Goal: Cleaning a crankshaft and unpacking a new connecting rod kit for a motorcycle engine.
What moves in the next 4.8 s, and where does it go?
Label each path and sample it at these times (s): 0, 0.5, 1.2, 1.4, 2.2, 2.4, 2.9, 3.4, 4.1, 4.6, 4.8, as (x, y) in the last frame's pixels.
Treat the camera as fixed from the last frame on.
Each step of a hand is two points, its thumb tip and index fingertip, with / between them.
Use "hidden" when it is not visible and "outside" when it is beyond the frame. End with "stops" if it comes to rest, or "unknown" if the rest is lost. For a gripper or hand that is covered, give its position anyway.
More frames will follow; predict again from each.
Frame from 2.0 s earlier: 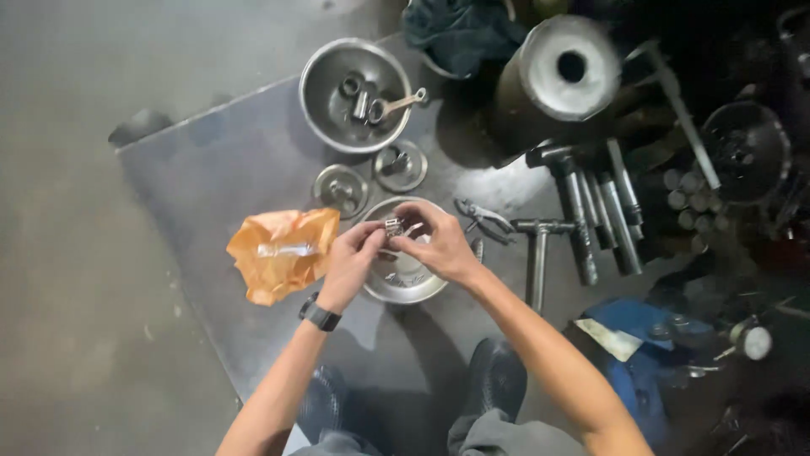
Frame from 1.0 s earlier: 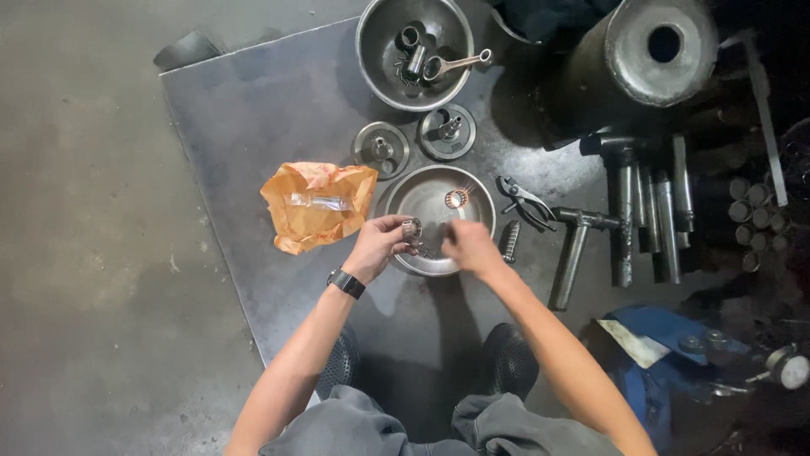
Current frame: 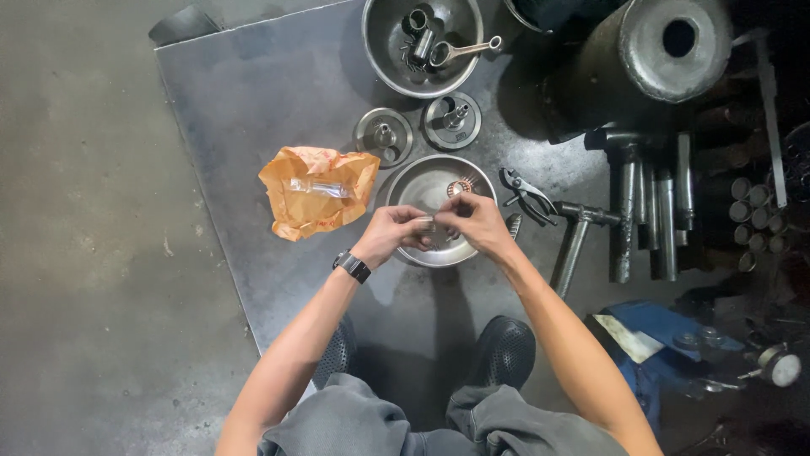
silver needle bearing cage: (429, 223) (414, 215) (434, 225) (421, 221) (420, 210) (420, 209) (425, 211) (424, 211) (411, 214) (416, 216) (420, 218)
black-handled pliers: (528, 194) (528, 194) (528, 194) (513, 188) (460, 213) (456, 214) (461, 216) (469, 210) (541, 198) stops
left hand: (425, 221)/(430, 220) (411, 210)/(416, 210) (424, 222)/(429, 222) (418, 215)/(423, 216) (418, 207)/(421, 210) (420, 208)/(421, 210) (423, 208)/(425, 211) (421, 208)/(423, 208) (410, 212)/(416, 208) (414, 212)/(420, 209) (416, 214)/(422, 212)
right hand: (440, 218)/(442, 214) (448, 237)/(450, 228) (437, 221)/(441, 218) (500, 192)/(513, 177) (467, 224)/(475, 204) (467, 221)/(471, 194) (471, 224)/(477, 215) (477, 222)/(481, 209) (436, 249)/(442, 242) (443, 218)/(439, 211) (432, 218)/(431, 211)

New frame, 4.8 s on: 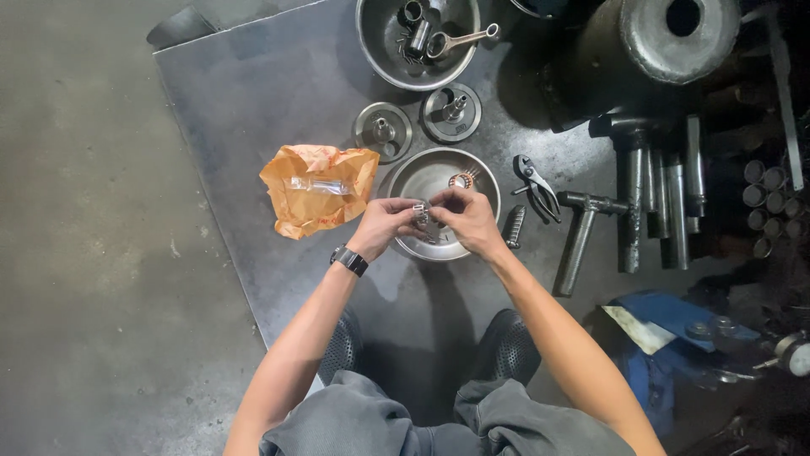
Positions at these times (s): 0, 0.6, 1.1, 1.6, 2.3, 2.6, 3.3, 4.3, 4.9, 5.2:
silver needle bearing cage: (421, 212) (417, 209) (421, 211) (422, 213) (415, 198) (410, 196) (419, 201) (416, 200) (413, 201) (428, 207)
black-handled pliers: (535, 185) (535, 185) (535, 185) (535, 185) (543, 140) (470, 200) (453, 203) (537, 176) stops
left hand: (417, 209)/(424, 206) (414, 206)/(420, 202) (415, 207)/(424, 204) (418, 208)/(425, 207) (412, 192)/(419, 192) (406, 193)/(413, 194) (414, 195)/(420, 195) (415, 198)/(417, 196) (408, 197)/(416, 193) (421, 203)/(428, 201)
right hand: (434, 211)/(432, 205) (453, 238)/(454, 230) (442, 205)/(436, 198) (488, 178)/(497, 167) (508, 159)/(508, 172) (463, 208)/(469, 195) (463, 209)/(471, 196) (501, 192)/(502, 180) (448, 207)/(448, 200) (434, 204)/(436, 197)

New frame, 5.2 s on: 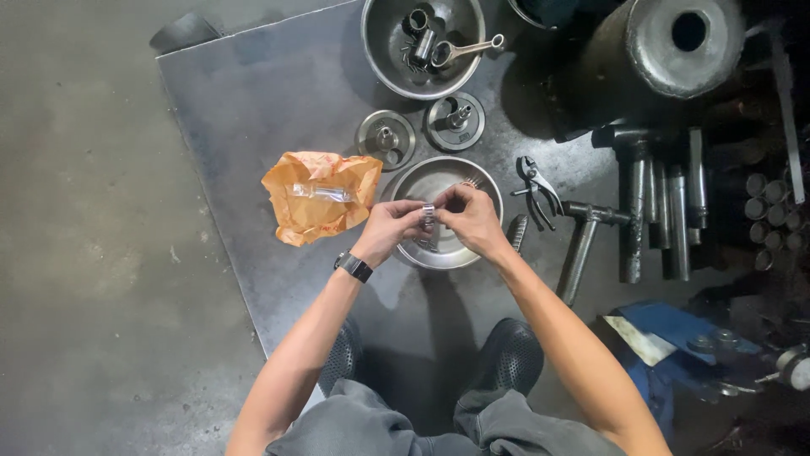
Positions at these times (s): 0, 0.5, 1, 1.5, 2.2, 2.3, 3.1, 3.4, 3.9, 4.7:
right hand: (435, 213)/(437, 206) (436, 246)/(442, 236) (441, 223)/(443, 216) (443, 206)/(442, 206) (446, 220)/(445, 214) (445, 213)/(441, 206) (444, 245)/(445, 238) (453, 220)/(452, 212) (438, 212)/(444, 209) (439, 218)/(442, 223)

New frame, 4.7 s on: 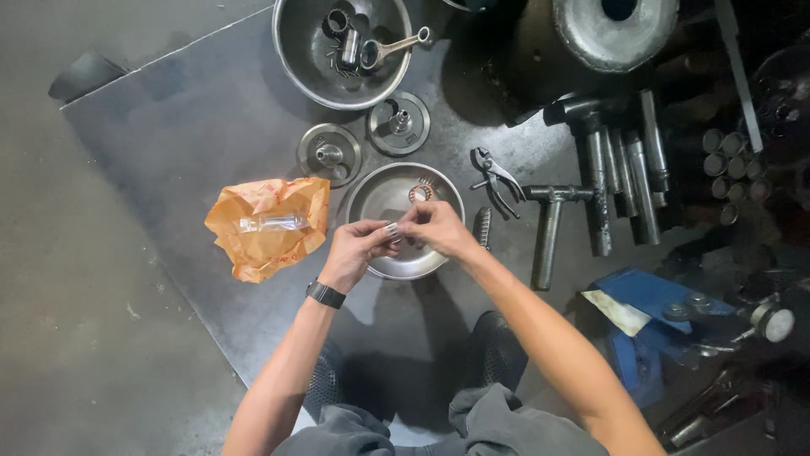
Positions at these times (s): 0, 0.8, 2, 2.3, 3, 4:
silver needle bearing cage: (394, 232) (395, 229) (384, 218) stops
black-handled pliers: (496, 176) (520, 144) (416, 218) (415, 217) (414, 218) (424, 219)
left hand: (386, 229)/(393, 225) (391, 227)/(392, 219) (381, 215)/(387, 209) stops
right hand: (398, 224)/(403, 228) (512, 156)/(505, 147) (430, 226)/(437, 212) stops

